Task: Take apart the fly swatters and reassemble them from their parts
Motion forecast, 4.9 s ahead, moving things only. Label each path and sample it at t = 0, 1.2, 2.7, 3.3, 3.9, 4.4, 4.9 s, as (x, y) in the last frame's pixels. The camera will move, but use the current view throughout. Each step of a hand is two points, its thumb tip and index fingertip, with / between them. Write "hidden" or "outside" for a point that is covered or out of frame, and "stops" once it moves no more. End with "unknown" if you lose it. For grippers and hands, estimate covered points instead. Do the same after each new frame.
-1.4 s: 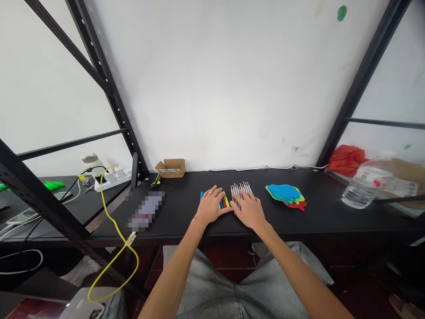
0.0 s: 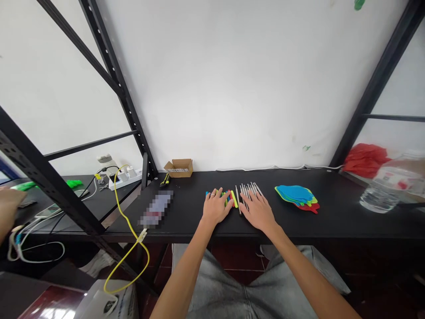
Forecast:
left hand: (232, 201)/(230, 192) (209, 191)/(210, 187) (208, 198)/(206, 205) (209, 198)/(207, 205) (208, 199)/(207, 204) stops
right hand: (241, 204)/(241, 194) (253, 195)/(252, 189) unknown

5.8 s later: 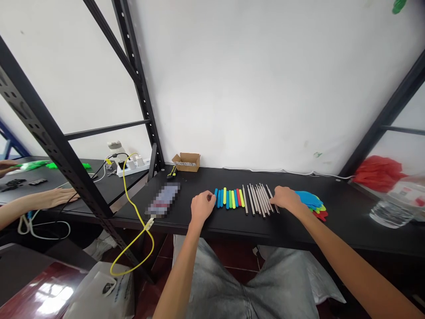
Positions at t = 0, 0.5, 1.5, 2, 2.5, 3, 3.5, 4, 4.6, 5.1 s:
blue swatter handle: (216, 196) (216, 196) (216, 193) (220, 192) (222, 195) (223, 195) stops
metal swatter rod: (272, 197) (276, 180) (281, 196) (290, 201) (281, 198) (277, 197) (270, 204) (263, 201) (260, 202) (259, 202)
left hand: (213, 196)/(213, 201) (213, 196)/(213, 202) (214, 197)/(212, 200) (216, 195)/(217, 194) (216, 196)/(222, 194) (217, 197)/(223, 195) stops
right hand: (274, 201)/(276, 200) (274, 183)/(274, 188) (275, 197)/(275, 198) (281, 198)/(280, 199) (290, 197)/(282, 196) (293, 197)/(281, 197) (278, 202)/(276, 202) (281, 201)/(274, 201) (277, 202)/(271, 203) (277, 202)/(271, 202)

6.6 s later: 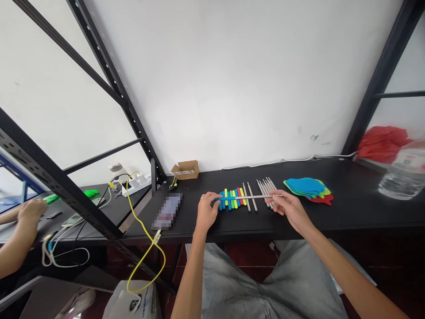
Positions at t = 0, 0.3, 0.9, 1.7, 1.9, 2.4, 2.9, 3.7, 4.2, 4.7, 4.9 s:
right hand: (274, 195)/(269, 194) (275, 194)/(270, 194) (272, 196)/(264, 196) (268, 200)/(261, 202) (267, 201)/(260, 203) (269, 200)/(261, 201) (287, 187)/(282, 188) (319, 187)/(323, 194) (321, 188)/(322, 193) (325, 184)/(327, 186) (322, 184)/(322, 180)

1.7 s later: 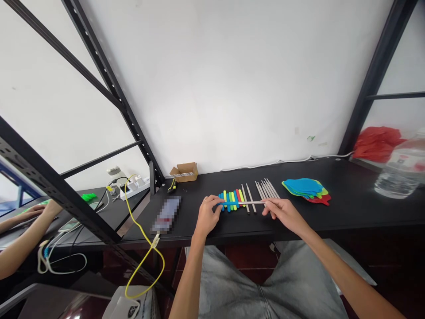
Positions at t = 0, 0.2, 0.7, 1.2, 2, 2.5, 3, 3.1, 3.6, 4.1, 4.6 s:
metal swatter rod: (256, 203) (256, 203) (256, 203) (249, 202) stops
right hand: (266, 202)/(260, 203) (266, 203)/(259, 204) (267, 201)/(260, 203) (285, 188)/(280, 189) (316, 187)/(321, 194) (318, 189)/(319, 193) (322, 184)/(324, 186) (319, 184)/(319, 180) (321, 183)/(320, 181) (315, 180)/(318, 182) (320, 179)/(319, 181)

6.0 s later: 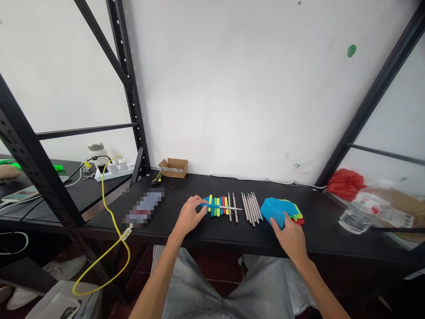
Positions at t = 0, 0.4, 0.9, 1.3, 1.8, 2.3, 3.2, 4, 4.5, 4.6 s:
metal swatter rod: (230, 208) (231, 208) (229, 201) (230, 200) (228, 198) (227, 205) (232, 200) stops
blue swatter head: (276, 212) (287, 197) (268, 210) (266, 208) (263, 203) (262, 202) stops
left hand: (205, 206)/(209, 205) (205, 206)/(209, 205) (203, 202)/(206, 204) (202, 200)/(199, 213) (203, 200)/(199, 210) (204, 204)/(202, 205) (208, 196)/(206, 200) stops
right hand: (273, 218)/(281, 212) (288, 203)/(294, 200) (273, 204)/(275, 201) (273, 204)/(273, 204) (271, 205)/(274, 202) (268, 209)/(270, 205) stops

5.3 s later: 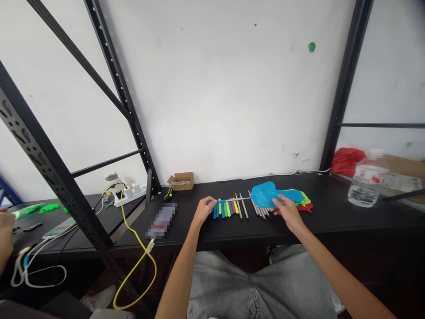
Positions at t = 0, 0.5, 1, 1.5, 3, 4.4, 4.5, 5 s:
blue swatter handle: (218, 202) (217, 201) (217, 202) (217, 201) (217, 202) (213, 192) (213, 192) (217, 192)
metal swatter rod: (238, 198) (238, 199) (238, 199) (237, 199) (237, 199) (229, 185) (228, 184) (229, 188)
blue swatter head: (265, 195) (264, 194) (263, 196) (263, 196) (260, 196) (246, 178) (245, 176) (246, 184)

